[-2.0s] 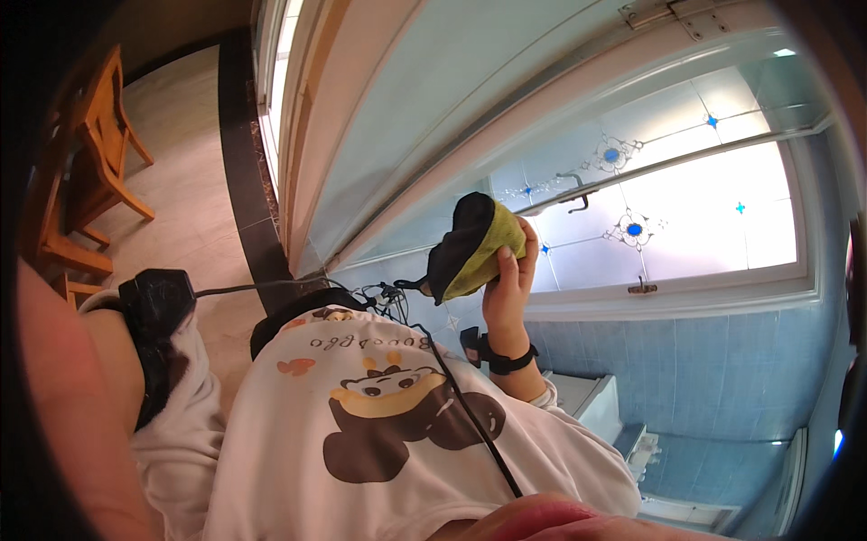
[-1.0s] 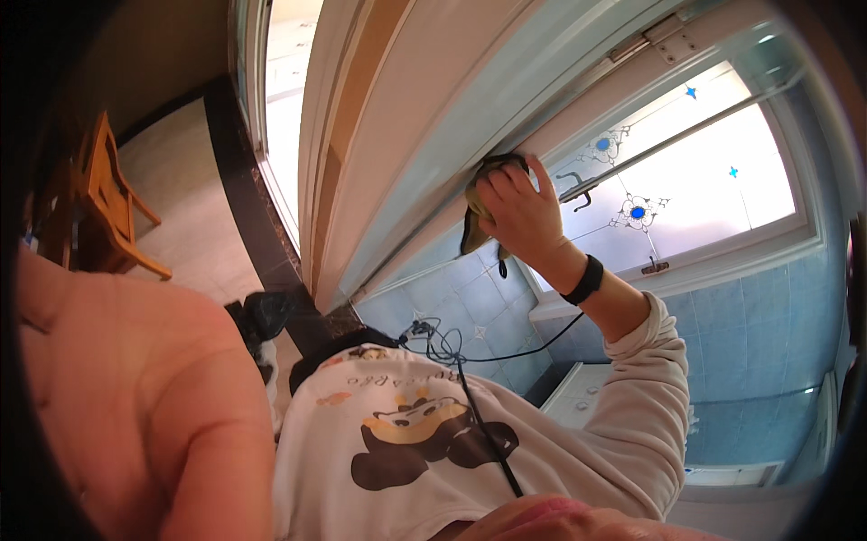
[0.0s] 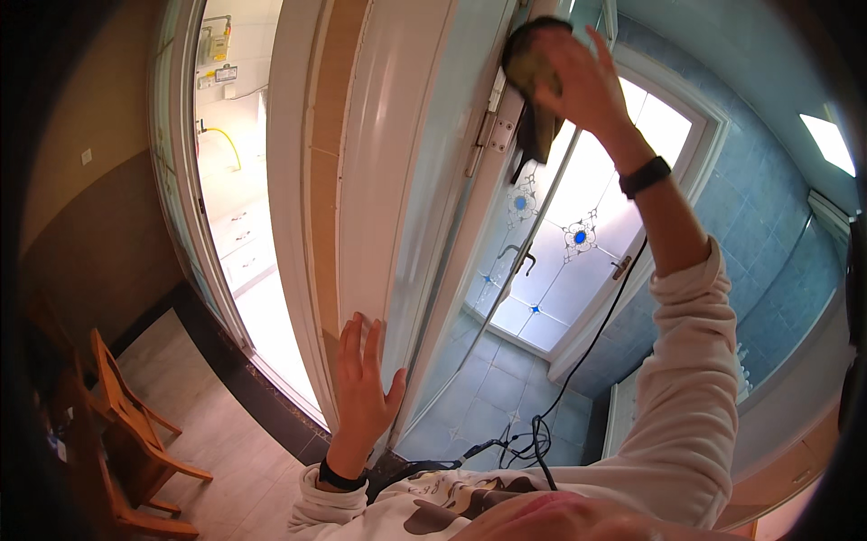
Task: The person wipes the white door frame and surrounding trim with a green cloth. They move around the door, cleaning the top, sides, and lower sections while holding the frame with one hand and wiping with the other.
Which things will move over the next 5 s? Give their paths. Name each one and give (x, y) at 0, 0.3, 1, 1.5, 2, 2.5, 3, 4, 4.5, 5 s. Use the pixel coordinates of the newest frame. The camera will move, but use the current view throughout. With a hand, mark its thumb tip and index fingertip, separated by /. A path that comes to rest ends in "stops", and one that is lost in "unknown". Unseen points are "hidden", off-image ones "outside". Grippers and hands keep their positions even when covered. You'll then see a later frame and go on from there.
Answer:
green and black cleaning cloth: (535, 78) (521, 120) (533, 105) (536, 82) (562, 11) outside (540, 41) (548, 44) (526, 99) (506, 148)
left hand: (399, 370)/(378, 323) (400, 373)/(381, 325) (399, 381)/(381, 335) (392, 387)/(375, 343) (396, 388)/(380, 344) (404, 388)/(380, 343) (400, 397)/(383, 351) (392, 413)/(378, 373) (381, 426)/(361, 387) (382, 433)/(366, 395)
right hand: (538, 78)/(533, 43) (524, 129)/(520, 94) (534, 102)/(529, 70) (537, 82)/(535, 49) (562, 3)/outside outside (537, 39)/(545, 9) (546, 36)/(550, 6) unknown

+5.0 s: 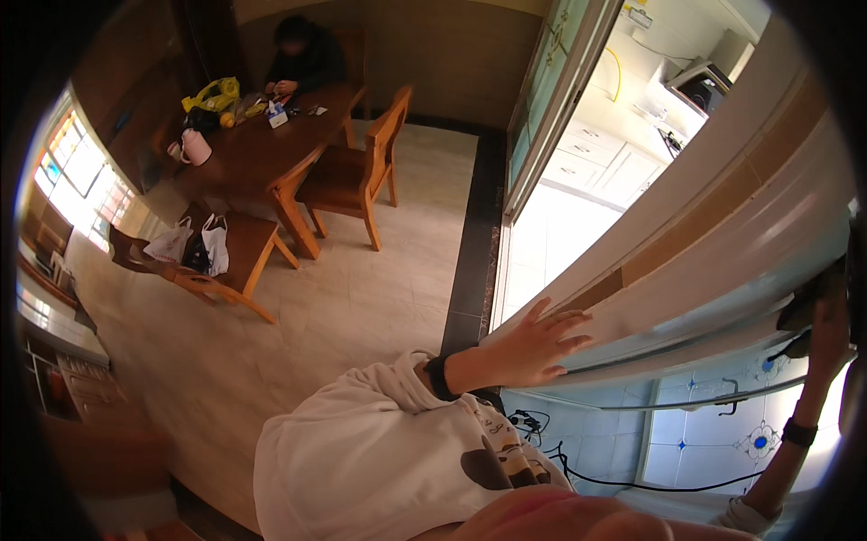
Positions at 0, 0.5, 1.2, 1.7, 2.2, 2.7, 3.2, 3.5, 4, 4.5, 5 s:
green and black cleaning cloth: (813, 308) (756, 325) (776, 301) (773, 301) (710, 341) (711, 342) (646, 368) (685, 359) (615, 374) (632, 376) (595, 379)
left hand: (560, 372)/(592, 340) (550, 369)/(581, 342) (549, 372)/(580, 348) (546, 376)/(575, 351) (536, 371)/(567, 344) (543, 380)/(573, 357) (536, 374)/(564, 349) (585, 363)/(611, 322) (582, 360)/(617, 332) (578, 351)/(615, 336) (575, 350)/(609, 333)
right hand: (830, 302)/(845, 280) (746, 334)/(764, 320) (771, 304)/(790, 286) (769, 300)/(786, 288) (707, 340)/(723, 325) (706, 342)/(724, 326) (648, 370)/(654, 353) (684, 366)/(697, 348) (609, 389)/(611, 374) (626, 392)/(627, 376) (592, 393)/(590, 378)

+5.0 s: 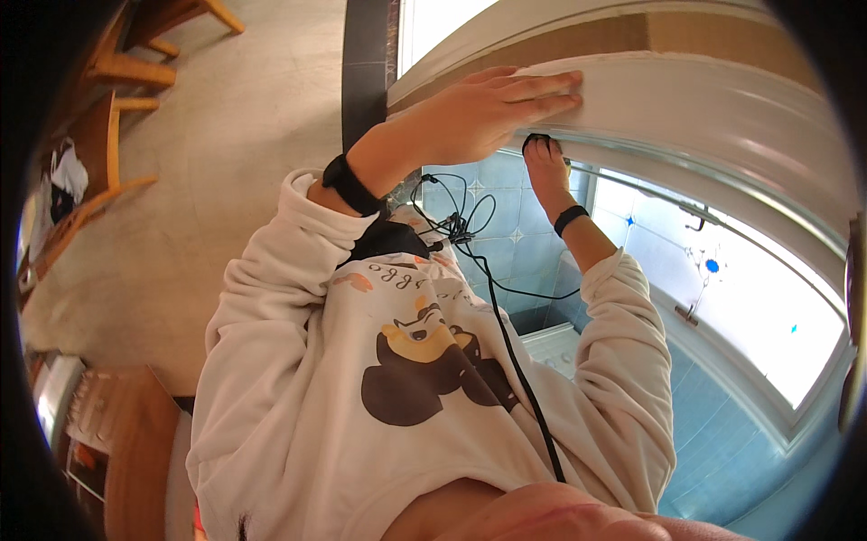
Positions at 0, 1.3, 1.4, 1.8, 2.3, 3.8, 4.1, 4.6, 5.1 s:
green and black cleaning cloth: (538, 142) (463, 135) (460, 135) (450, 137) (439, 138) (469, 298) (400, 281) (349, 241) (438, 231)
left hand: (511, 117)/(576, 103) (521, 166)/(524, 139) (523, 167)/(527, 140) (499, 164)/(509, 141) (473, 159)/(485, 140) (426, 302)/(419, 262) (368, 285)/(357, 264) (286, 230)/(270, 212) (424, 269)/(435, 245)
right hand: (534, 160)/(531, 140) (465, 145)/(461, 135) (462, 146)/(459, 136) (451, 147)/(451, 140) (440, 145)/(440, 138) (506, 290)/(475, 260) (441, 242)/(397, 235) (428, 242)/(422, 216) (431, 247)/(435, 210)

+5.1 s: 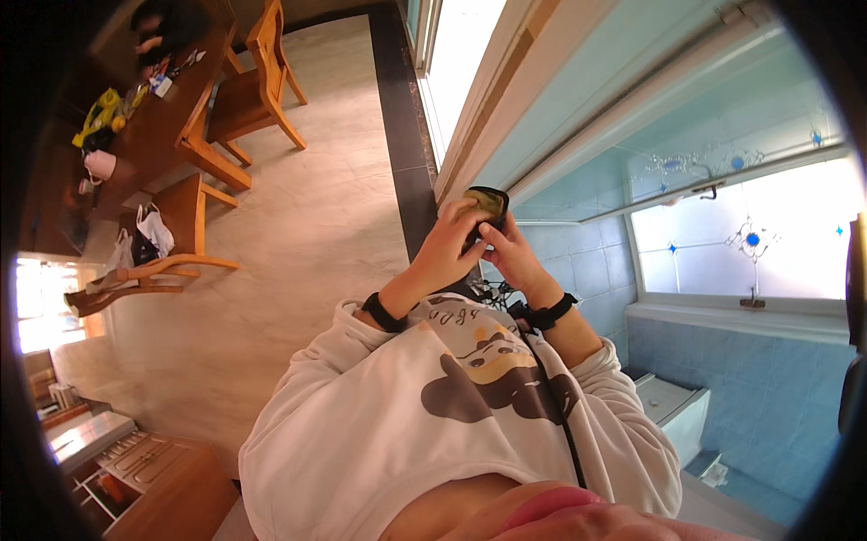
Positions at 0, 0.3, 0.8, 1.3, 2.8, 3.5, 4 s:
green and black cleaning cloth: (485, 212) (440, 222) (376, 187) (407, 89) (587, 13) hidden hidden
left hand: (480, 243)/(484, 216) (423, 245)/(420, 199) (381, 201)/(370, 181) (377, 119)/(386, 93) outside (562, 27)/outside (563, 33)/outside
right hand: (483, 228)/(481, 207) (453, 229)/(447, 202) (414, 191)/(417, 149) (420, 105)/(414, 67) (601, 39)/outside unknown

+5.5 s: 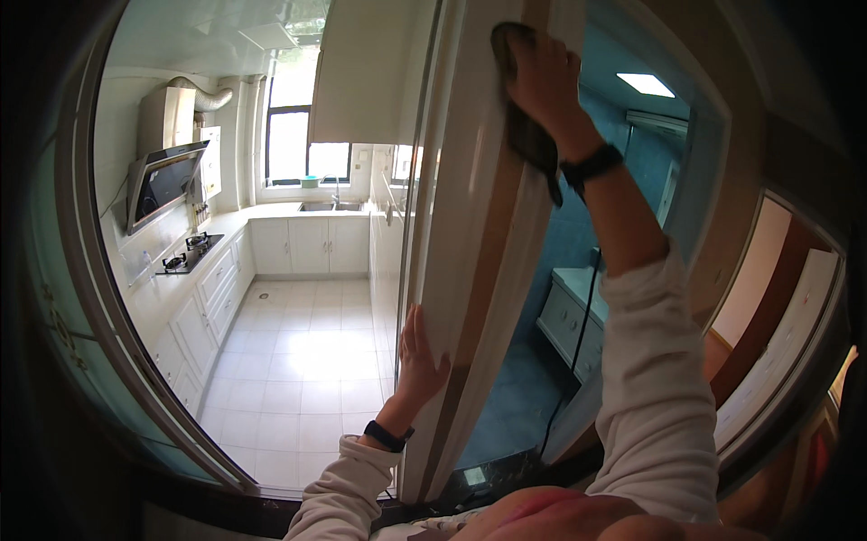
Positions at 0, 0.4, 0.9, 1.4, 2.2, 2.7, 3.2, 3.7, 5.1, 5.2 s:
green and black cleaning cloth: (522, 101) (519, 103) (530, 117) (539, 113) (547, 146) (498, 105) (464, 224) (473, 269) (422, 380) (406, 364)
right hand: (514, 69)/(510, 37) (512, 65)/(504, 28) (523, 89)/(537, 59) (530, 76)/(546, 42) (545, 109)/(561, 77) (473, 43)/(486, 9) (445, 211)/(454, 162) (450, 207)/(465, 166) (406, 360)/(394, 333) (403, 375)/(385, 354)

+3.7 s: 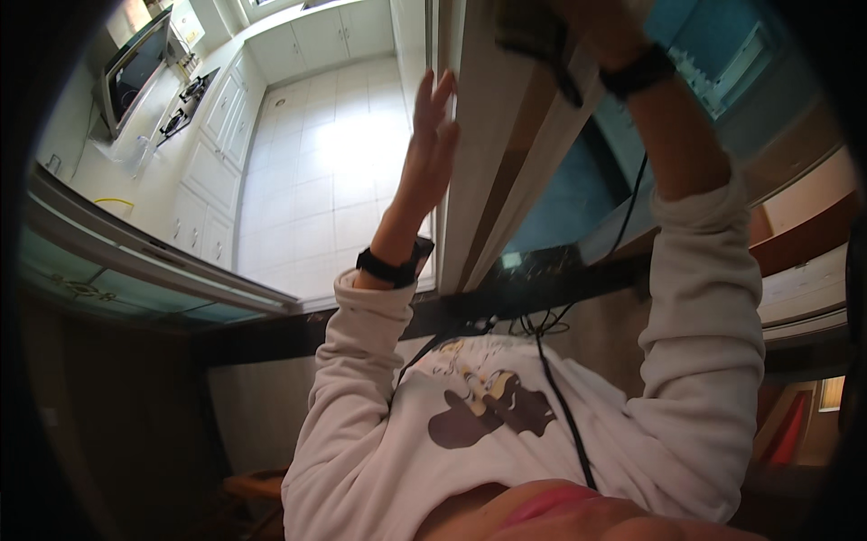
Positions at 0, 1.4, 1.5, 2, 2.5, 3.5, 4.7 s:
green and black cleaning cloth: (532, 30) (456, 177) (435, 154) (439, 169) (438, 216) (512, 202) (505, 210)
left hand: (457, 126)/(429, 73) (388, 158)/(388, 142) (384, 158)/(390, 141) (405, 160)/(406, 145) (422, 165)/(415, 143) (431, 175)/(421, 141) (435, 176)/(416, 137)
right hand: outside (434, 150)/(415, 117) (432, 168)/(406, 144) (447, 189)/(420, 176) (446, 228)/(422, 222) (511, 211)/(498, 201) (503, 222)/(491, 213)

